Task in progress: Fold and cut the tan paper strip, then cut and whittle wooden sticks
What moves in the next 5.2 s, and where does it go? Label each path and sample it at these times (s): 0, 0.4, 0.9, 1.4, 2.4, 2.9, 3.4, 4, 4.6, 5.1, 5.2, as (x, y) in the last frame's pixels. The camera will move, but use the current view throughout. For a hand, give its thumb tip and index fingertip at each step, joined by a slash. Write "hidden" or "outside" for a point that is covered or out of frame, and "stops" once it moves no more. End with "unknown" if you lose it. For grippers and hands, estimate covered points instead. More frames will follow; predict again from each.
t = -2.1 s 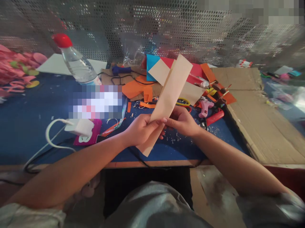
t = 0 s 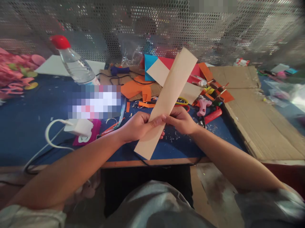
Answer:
folded tan paper strip: (166, 103) (169, 114) (161, 120) (160, 126) (159, 126) (164, 111) (178, 91) (184, 84) (170, 98) (158, 103) (159, 103)
left hand: (169, 121)/(164, 131) (170, 129)/(163, 138) (169, 131)/(162, 137) (169, 137)/(161, 138) (168, 136)/(161, 139) (168, 133)/(161, 134) (166, 132)/(161, 133) (167, 133)/(160, 136) (163, 117)/(168, 121) (170, 126)/(161, 125) (170, 126)/(160, 124)
right hand: (161, 120)/(166, 124) (166, 111)/(165, 120) (158, 118)/(153, 122) (167, 112)/(162, 120) (192, 90)/(179, 102) (166, 108)/(168, 115) (185, 87)/(183, 100) (179, 90)/(178, 101) (169, 101)/(171, 111) unknown

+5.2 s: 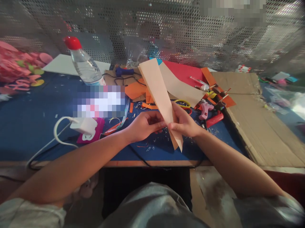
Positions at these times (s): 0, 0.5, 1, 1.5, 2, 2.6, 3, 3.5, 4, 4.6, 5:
folded tan paper strip: (163, 104) (163, 98) (154, 101) (155, 93) (156, 101) (161, 97) (146, 93) (143, 83) (144, 82) (140, 81) (144, 76)
red and yellow handled scissors: (177, 104) (177, 104) (177, 104) (177, 104) (177, 104) (174, 104) (173, 104) (174, 106) (181, 94) (163, 116) (153, 144)
left hand: (174, 127)/(163, 125) (170, 119)/(161, 119) (165, 117)/(162, 113) (158, 109)/(158, 104) (161, 112)/(161, 108) (165, 117)/(164, 115) (157, 108)/(153, 103) (151, 109)/(147, 98) (145, 97)/(146, 97) (147, 102)/(130, 81) (143, 99)/(142, 91)
right hand: (166, 127)/(159, 107) (168, 122)/(158, 102) (163, 123)/(156, 107) (169, 110)/(164, 112) (166, 111)/(161, 107) (174, 99)/(169, 95) (178, 111)/(171, 101) (181, 110)/(175, 99) (173, 102)/(174, 94) (163, 126)/(160, 118) (169, 189)/(145, 144)

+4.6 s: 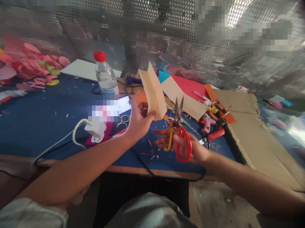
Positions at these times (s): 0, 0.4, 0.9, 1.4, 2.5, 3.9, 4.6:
folded tan paper strip: (153, 92) (158, 88) (156, 81) (151, 80) (143, 84) (158, 87) (154, 85)
red and yellow handled scissors: (177, 127) (163, 153) (166, 149) (171, 137) (169, 143) (168, 140) (170, 142)
left hand: (157, 111)/(144, 90) (154, 107)/(153, 101) (159, 111)/(153, 98) (159, 110)/(154, 107) (164, 115)/(160, 113) (156, 113)/(159, 109) (153, 118)/(161, 110)
right hand: (174, 135)/(168, 127) (177, 198)/(152, 151) (170, 173)/(158, 154) (179, 143)/(156, 149) (172, 151)/(157, 153) (159, 151)/(153, 147) (163, 166)/(152, 150)

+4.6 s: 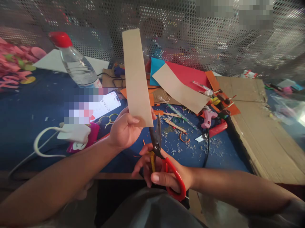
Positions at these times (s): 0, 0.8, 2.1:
folded tan paper strip: (137, 79) (130, 79) (136, 95)
red and yellow handled scissors: (159, 153) (161, 154) (170, 129)
left hand: (139, 121)/(149, 111) (143, 125)/(145, 121) (148, 119)/(147, 112)
right hand: (151, 182)/(141, 158) (156, 165)/(150, 163) (154, 144)/(156, 129)

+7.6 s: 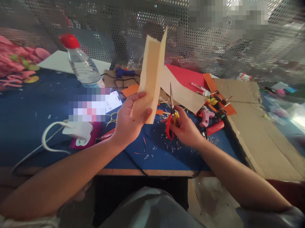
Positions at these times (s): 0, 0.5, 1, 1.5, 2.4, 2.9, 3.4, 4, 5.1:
folded tan paper strip: (152, 77) (170, 75) (176, 86) (180, 89) (180, 109) (185, 105) (182, 106) (200, 111) (195, 106)
red and yellow handled scissors: (172, 114) (173, 121) (176, 120) (175, 134) stops
left hand: (153, 110)/(145, 95) (159, 119)/(147, 95) (159, 120)/(149, 99) (164, 128)/(155, 100) (164, 125)/(164, 109) (163, 120)/(155, 103) (161, 124)/(160, 107) (158, 111)/(149, 102) (147, 99)/(144, 105)
right hand: (166, 124)/(168, 107) (172, 126)/(166, 113) (170, 127)/(162, 121) (178, 123)/(164, 119) (172, 125)/(167, 120) (177, 121)/(172, 123) (181, 119)/(171, 118) (194, 114)/(182, 107) (200, 107)/(187, 104)

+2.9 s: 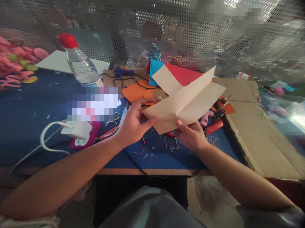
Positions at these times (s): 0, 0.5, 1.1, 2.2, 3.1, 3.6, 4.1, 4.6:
folded tan paper strip: (183, 104) (181, 105) (199, 110) (193, 106) (188, 105) (180, 103) (165, 129) (161, 131)
left hand: (161, 120)/(154, 102) (160, 123)/(158, 106) (157, 110)/(148, 102) (146, 99)/(143, 104) (134, 93)/(128, 96) (136, 92)/(139, 94) (153, 125)/(166, 108) (151, 113)/(163, 106)
right hand: (175, 121)/(171, 122) (180, 119)/(170, 117) (193, 114)/(180, 106) (199, 106)/(186, 103) (200, 106)/(190, 101) (198, 109)/(196, 109) (183, 148)/(177, 140) (166, 150)/(162, 141)

